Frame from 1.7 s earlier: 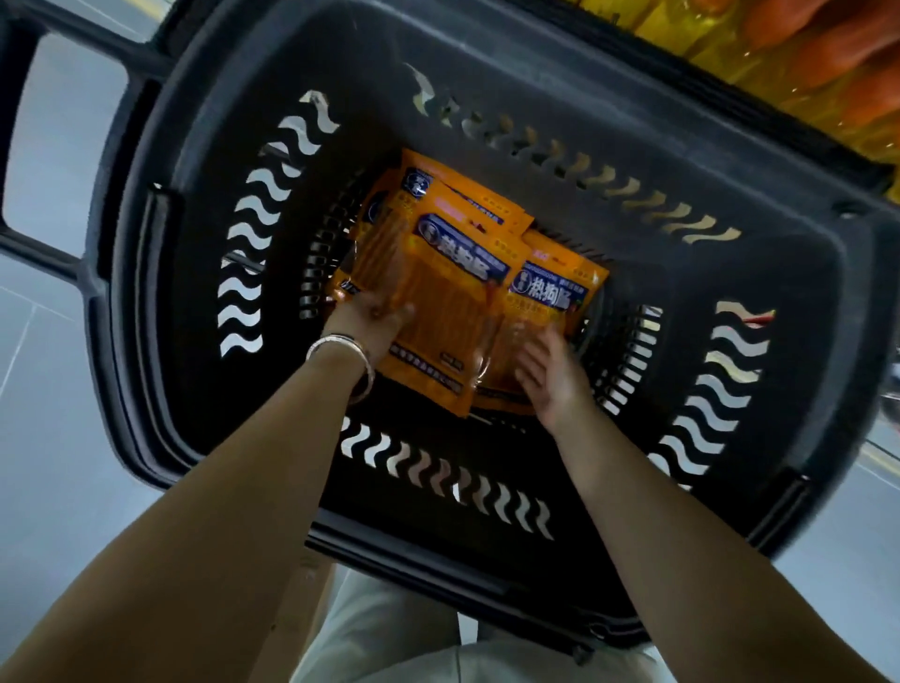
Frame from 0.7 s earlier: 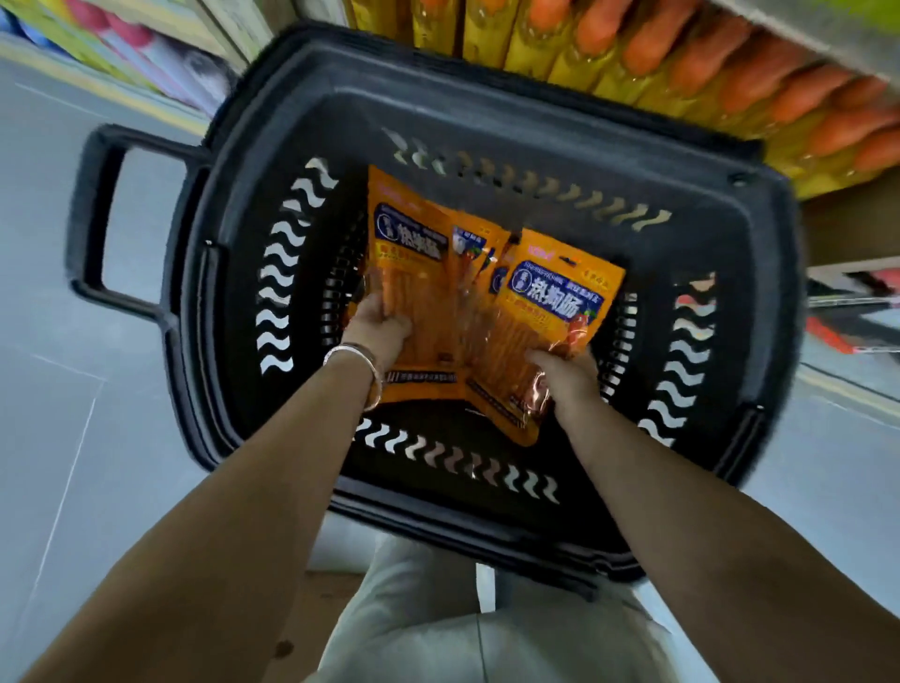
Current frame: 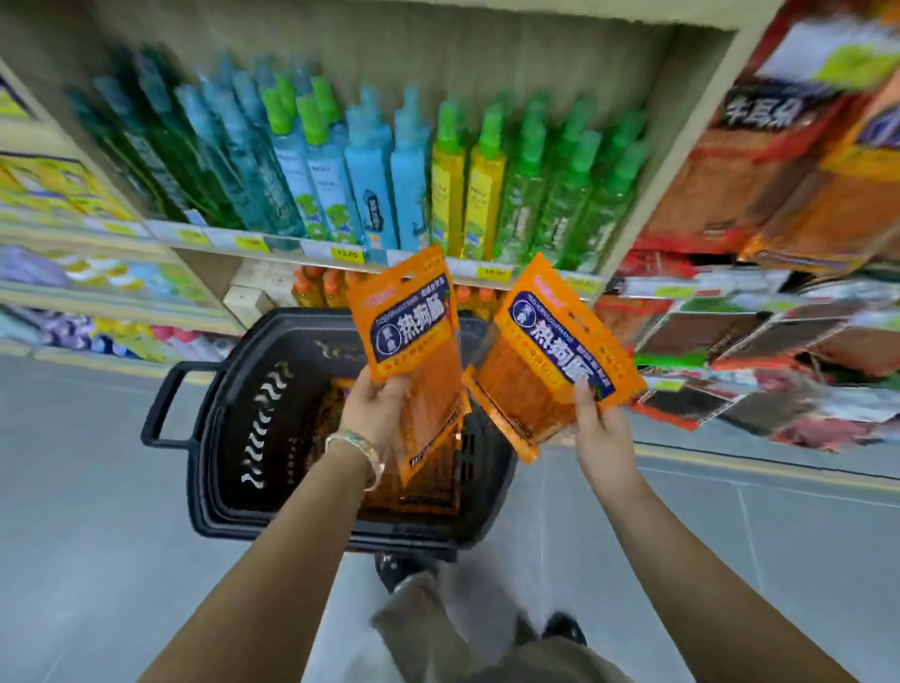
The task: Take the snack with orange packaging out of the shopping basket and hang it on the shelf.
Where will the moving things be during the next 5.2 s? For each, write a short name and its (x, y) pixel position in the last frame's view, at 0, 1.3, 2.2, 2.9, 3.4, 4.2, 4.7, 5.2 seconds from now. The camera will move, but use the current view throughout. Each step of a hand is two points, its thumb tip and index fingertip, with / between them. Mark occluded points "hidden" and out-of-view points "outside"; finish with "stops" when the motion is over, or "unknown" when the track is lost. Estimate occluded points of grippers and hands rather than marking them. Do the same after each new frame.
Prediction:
orange snack packet: (416, 359) outside outside outside outside outside outside outside
orange snack packet: (548, 359) outside outside hidden hidden hidden hidden hidden
left hand: (407, 370)/(406, 363) outside outside unknown
right hand: (575, 382)/(568, 366) outside outside outside outside outside unknown

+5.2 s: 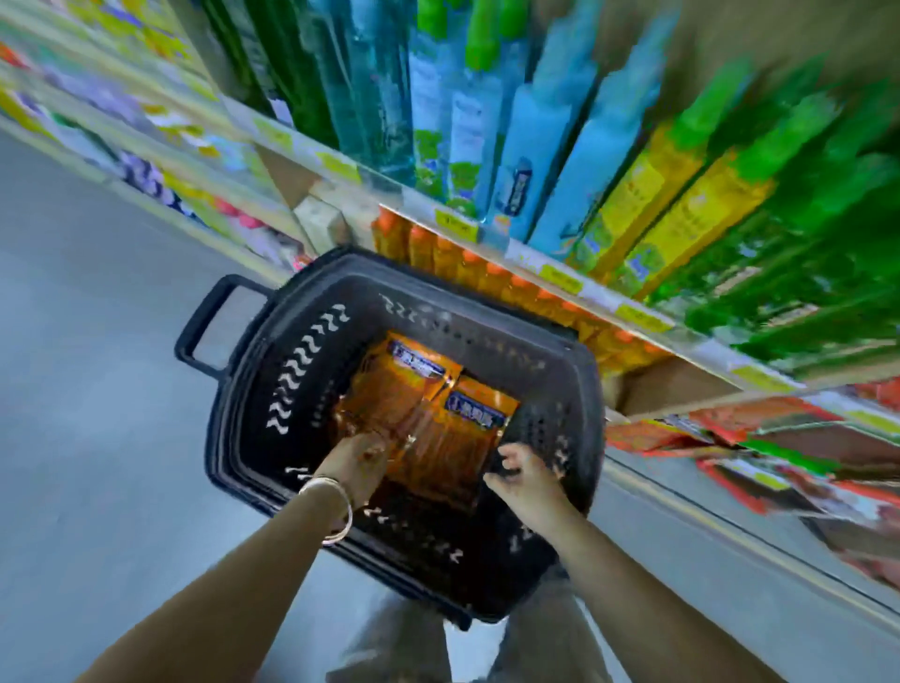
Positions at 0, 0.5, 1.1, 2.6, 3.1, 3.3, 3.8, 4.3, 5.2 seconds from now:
orange snack packet: (398, 394) (398, 394) (392, 388) (374, 420) (383, 394) (385, 381) (651, 438) hidden hidden
orange snack packet: (461, 441) (461, 441) (453, 445) (454, 434) (487, 440) (491, 432) (887, 602) hidden hidden
left hand: (380, 460)/(387, 454) (394, 439)/(391, 440) (393, 417)/(399, 419) (366, 413)/(361, 417) (374, 407)/(367, 405) (374, 399)/(366, 399) (638, 504)/(662, 493) unknown
right hand: (483, 474)/(495, 452) (456, 451)/(469, 460) (457, 443)/(476, 461) (426, 443)/(467, 449) (469, 441)/(502, 433) (490, 410)/(525, 413) outside unknown

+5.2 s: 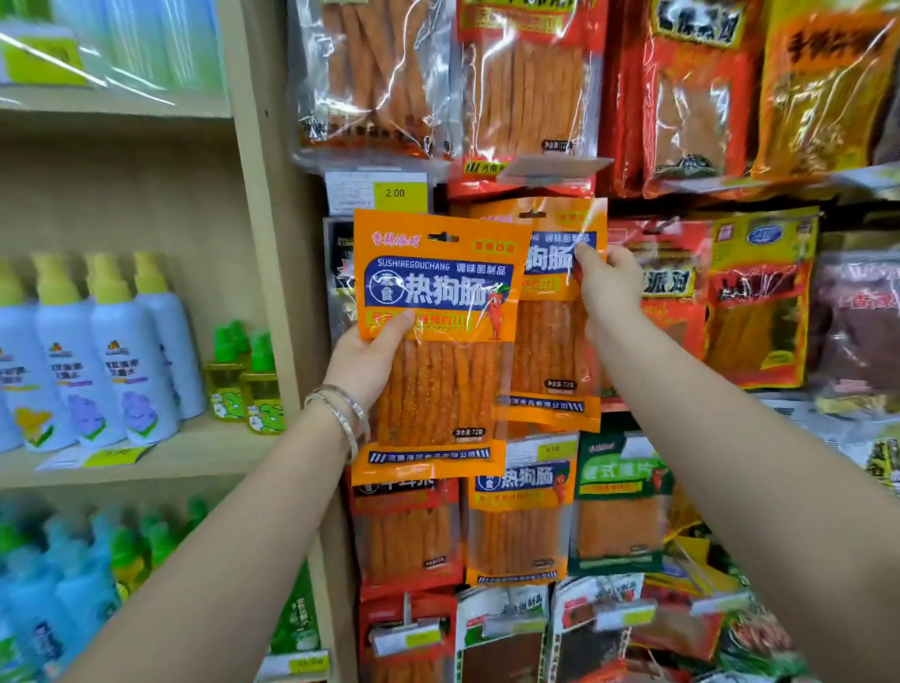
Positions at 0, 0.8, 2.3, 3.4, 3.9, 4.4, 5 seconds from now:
orange snack packet: (436, 346) (462, 361) (544, 300) (514, 290) (510, 300) stops
left hand: (407, 308)/(415, 326) (434, 326)/(439, 351) (520, 244)/(490, 165) (511, 370)/(490, 318) (347, 603)/(356, 581) outside outside
right hand: (579, 246)/(586, 261) (587, 238)/(590, 248) (562, 213)/(562, 218) (538, 328)/(531, 291) (425, 526)/(424, 507) outside outside

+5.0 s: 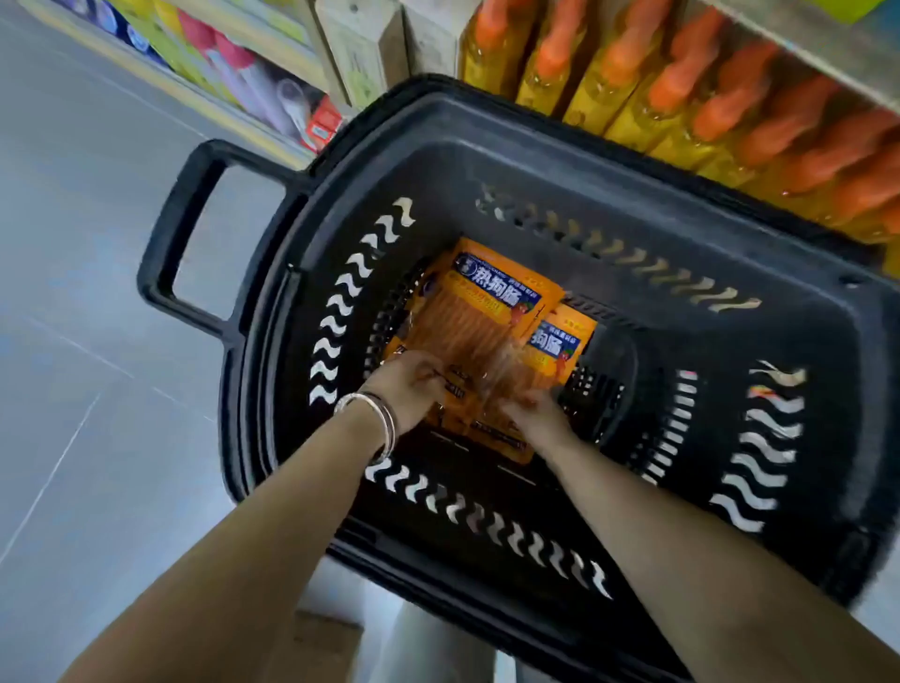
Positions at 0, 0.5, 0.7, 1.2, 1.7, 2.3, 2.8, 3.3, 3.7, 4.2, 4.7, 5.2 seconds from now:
orange snack packet: (471, 321) (482, 328) (518, 359) (405, 357) (433, 351) (612, 387) hidden hidden hidden hidden hidden hidden
orange snack packet: hidden hidden (456, 305) (456, 305) (524, 342) outside hidden hidden hidden hidden hidden hidden
left hand: (437, 379)/(444, 368) (432, 360)/(431, 353) (435, 367)/(430, 359) (404, 353)/(389, 348) (426, 365)/(422, 353) (646, 399)/(633, 388) unknown
right hand: (497, 401)/(511, 400) (486, 356)/(497, 363) (516, 378)/(526, 378) (514, 350)/(518, 350) (497, 371)/(510, 366) outside unknown

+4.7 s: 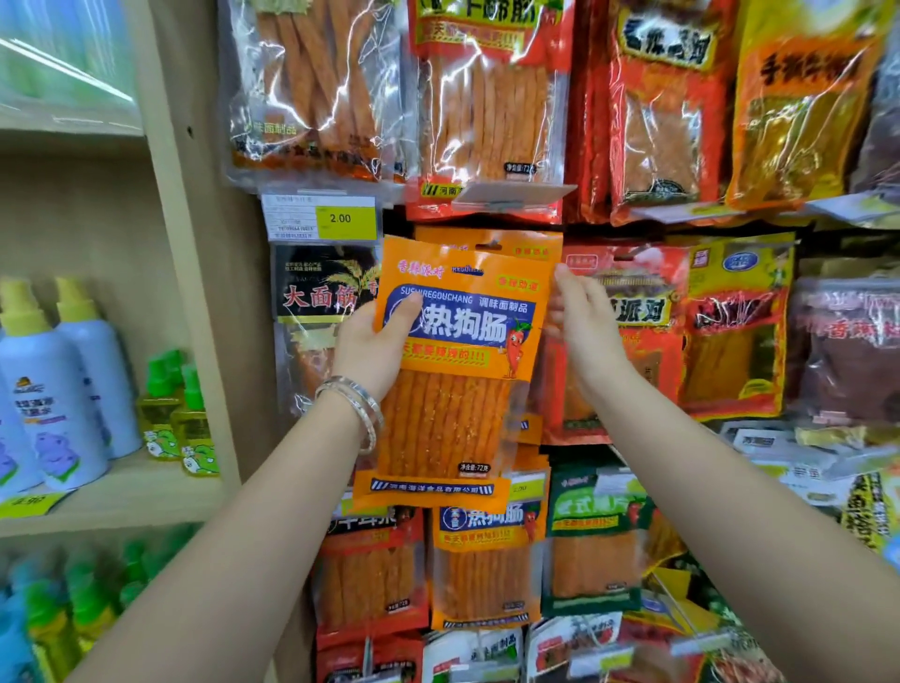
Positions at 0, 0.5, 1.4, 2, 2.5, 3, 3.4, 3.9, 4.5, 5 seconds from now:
orange snack packet: (450, 373) (512, 381) (490, 335) (479, 315) (473, 357) stops
left hand: (415, 289)/(420, 310) (468, 276)/(437, 201) (483, 382)/(462, 320) (481, 410)/(461, 342) (386, 583)/(400, 562) outside outside outside outside outside
right hand: (553, 265)/(545, 281) (541, 268)/(538, 277) (529, 329)/(552, 274) (506, 392)/(511, 328) (466, 524)/(468, 497) outside outside outside outside outside

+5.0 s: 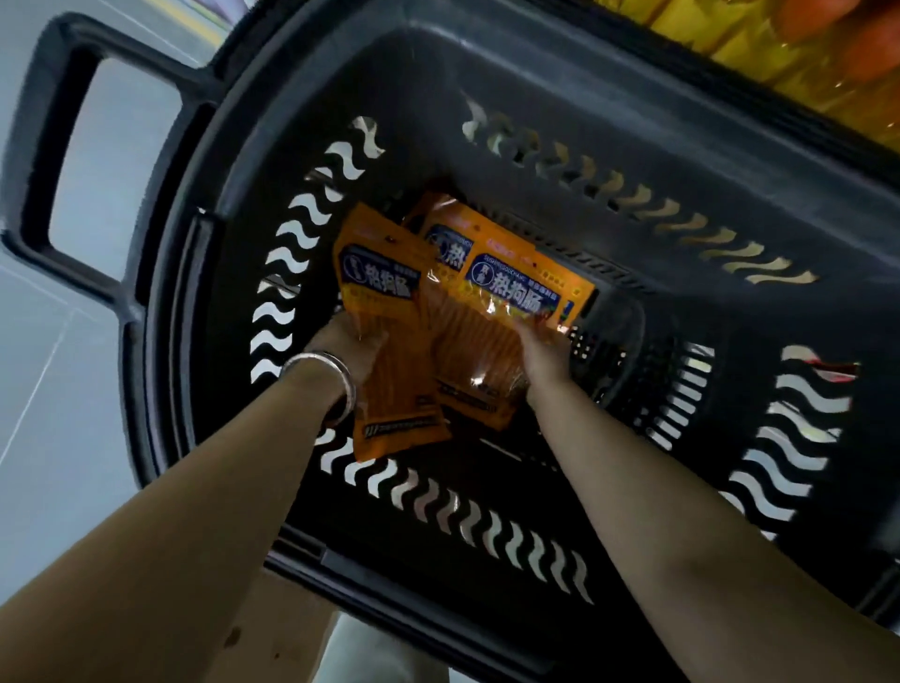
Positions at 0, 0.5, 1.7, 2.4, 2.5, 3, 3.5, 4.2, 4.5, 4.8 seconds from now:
orange snack packet: (499, 331) (526, 347) hidden hidden hidden hidden hidden hidden hidden hidden
right hand: (511, 313)/(531, 326) (512, 336)/(546, 348) unknown

